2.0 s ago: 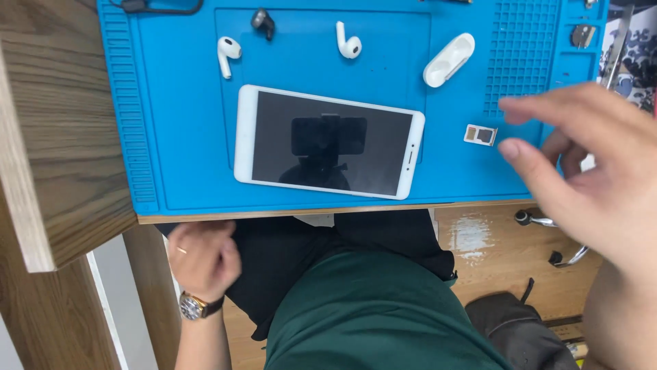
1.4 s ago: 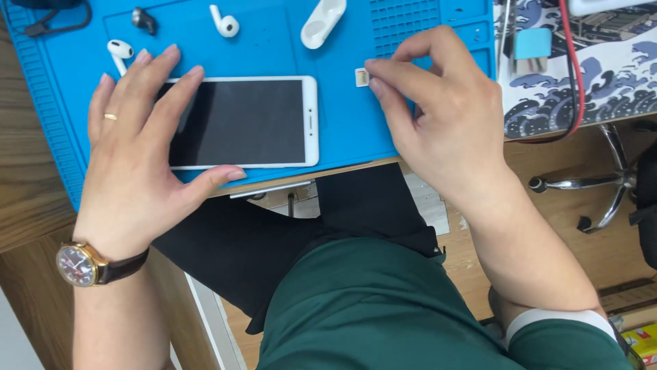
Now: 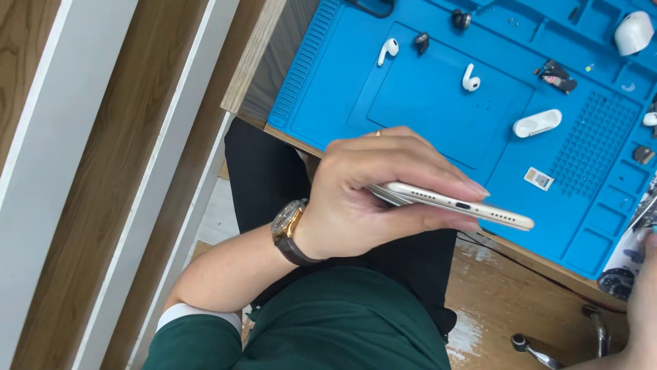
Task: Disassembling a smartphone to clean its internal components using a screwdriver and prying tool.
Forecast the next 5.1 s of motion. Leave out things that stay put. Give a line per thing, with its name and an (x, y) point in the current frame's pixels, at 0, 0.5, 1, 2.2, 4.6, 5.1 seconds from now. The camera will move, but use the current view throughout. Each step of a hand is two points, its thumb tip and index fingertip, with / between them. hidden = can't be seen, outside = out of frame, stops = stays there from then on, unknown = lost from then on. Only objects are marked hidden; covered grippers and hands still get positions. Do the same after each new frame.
white and gold smartphone: (447, 205) (426, 182) (452, 190) (406, 213) (474, 155) (489, 148)
left hand: (472, 226)/(471, 194) (421, 188)/(434, 162) (417, 176)/(441, 165) (432, 185)/(444, 172) (461, 161)/(437, 124) (448, 156)/(442, 123)
right hand: (655, 234)/outside outside outside outside unknown

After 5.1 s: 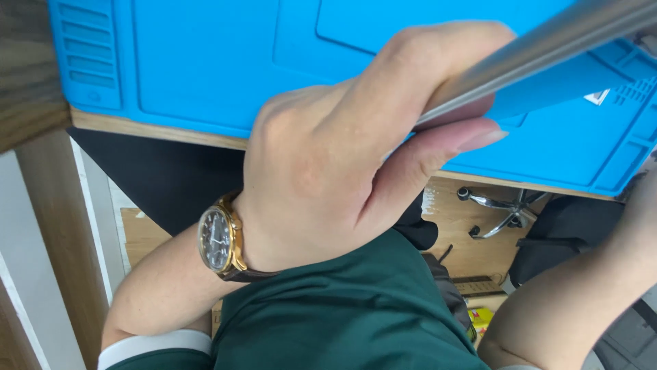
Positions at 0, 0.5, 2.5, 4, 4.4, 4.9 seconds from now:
white and gold smartphone: (549, 72) (472, 2) (328, 192) (503, 214) (514, 216) (518, 180)
left hand: (483, 120)/(472, 37) (444, 114)/(377, 64) (353, 243)/(324, 170) (448, 199)/(515, 205) (452, 213)/(515, 200) (429, 188)/(473, 160)

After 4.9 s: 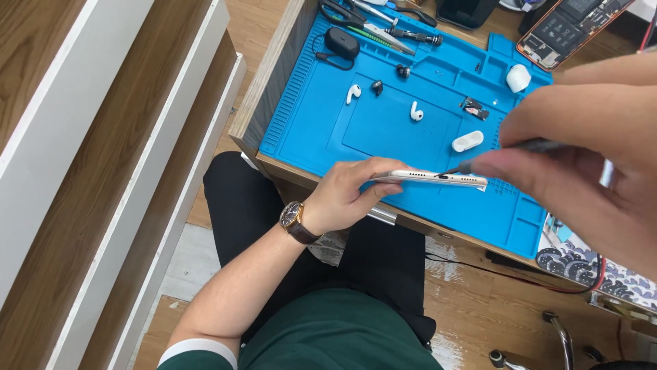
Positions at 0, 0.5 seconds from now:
right hand: (475, 170)/(501, 153) (497, 169)/(479, 122)

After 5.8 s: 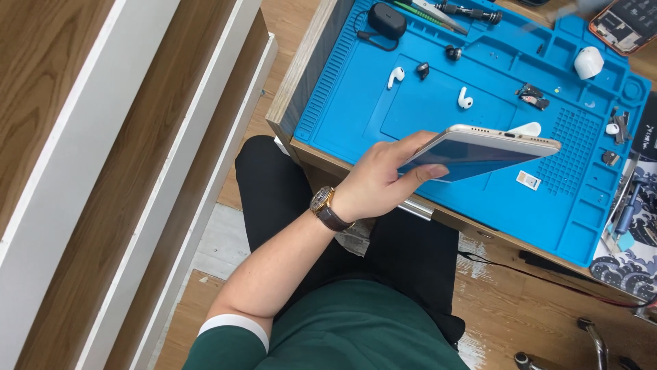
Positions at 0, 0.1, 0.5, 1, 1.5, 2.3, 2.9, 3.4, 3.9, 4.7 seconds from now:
white and gold smartphone: (477, 154) (476, 155) (472, 151) (468, 150) (464, 154) (455, 257) (498, 223) (537, 153) (541, 157) (381, 146)
left hand: (439, 168)/(458, 145) (440, 168)/(457, 143) (438, 166)/(452, 137) (439, 164)/(454, 135) (439, 171)/(453, 143) (431, 265)/(438, 255) (479, 231)/(472, 217) (531, 160)/(513, 146) (533, 161)/(517, 153) (376, 155)/(390, 141)

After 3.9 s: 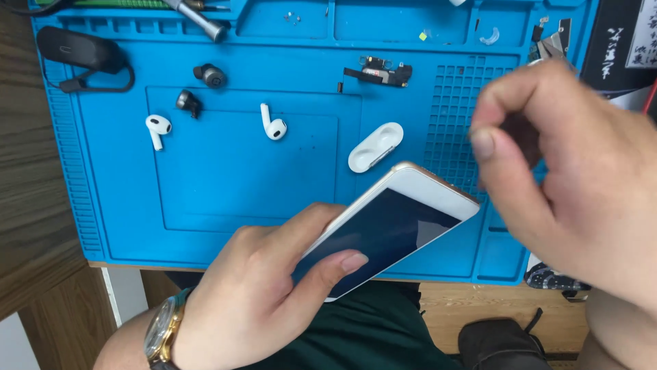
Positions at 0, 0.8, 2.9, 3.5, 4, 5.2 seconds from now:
white and gold smartphone: (382, 231) (154, 287) outside (262, 348) (265, 336) (278, 344)
left hand: (353, 268)/(357, 217) (154, 301)/(172, 264) outside (239, 357)/(255, 328) (249, 343)/(260, 330) (272, 355)/(269, 340)
right hand: (487, 126)/(488, 126) (474, 137)/(471, 135) outside/(461, 365) (298, 369)/(290, 354) (316, 338)/(312, 336) (320, 334)/(319, 324)

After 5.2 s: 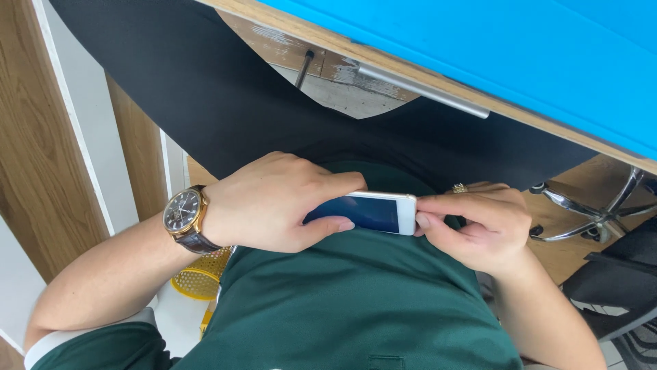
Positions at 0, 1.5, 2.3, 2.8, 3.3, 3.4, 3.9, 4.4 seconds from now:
white and gold smartphone: (354, 213) (366, 232) (358, 229) (380, 224) (616, 33) outside outside outside
left hand: (350, 224)/(342, 206) (353, 234)/(341, 226) (338, 241)/(342, 228) (322, 215)/(382, 208) unknown
right hand: (417, 212)/(416, 200) (420, 238)/(413, 229) (437, 208)/(434, 214) unknown

